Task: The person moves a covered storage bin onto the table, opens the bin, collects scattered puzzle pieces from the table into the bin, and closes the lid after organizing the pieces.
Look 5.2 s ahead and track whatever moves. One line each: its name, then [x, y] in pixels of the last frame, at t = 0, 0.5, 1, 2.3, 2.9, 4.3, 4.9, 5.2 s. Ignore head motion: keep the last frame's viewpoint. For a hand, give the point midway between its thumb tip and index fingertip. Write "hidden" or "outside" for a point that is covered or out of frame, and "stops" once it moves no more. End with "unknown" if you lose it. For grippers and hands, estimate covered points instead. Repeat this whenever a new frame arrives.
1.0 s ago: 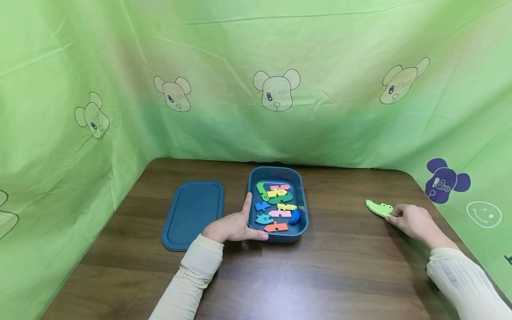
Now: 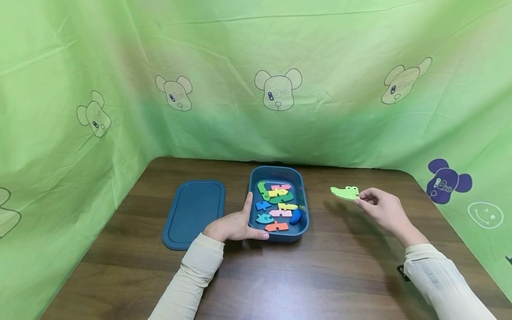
light green crocodile head puzzle piece: [346, 193] [332, 189] [317, 188] [285, 194] [281, 205] stops
blue plastic bin lid: [194, 213] [194, 213] [194, 213] [194, 213] [194, 213] [197, 213] [197, 212] [200, 196]
left hand: [272, 211] [272, 211] [272, 211] [272, 211] [272, 211] [192, 215] [184, 221] [189, 206]
right hand: [371, 200] [358, 198] [343, 197] [310, 199] [305, 195] [222, 226] [219, 222] [223, 212]

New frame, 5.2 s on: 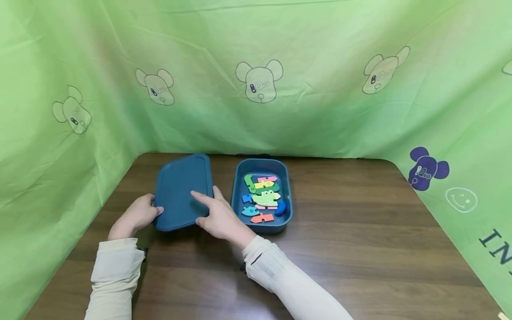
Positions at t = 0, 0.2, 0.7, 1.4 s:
blue plastic bin lid: [184, 191] [196, 184] [239, 176] hidden
left hand: [175, 201] [186, 193] [239, 198] unknown
right hand: [207, 206] [219, 201] [270, 208] unknown

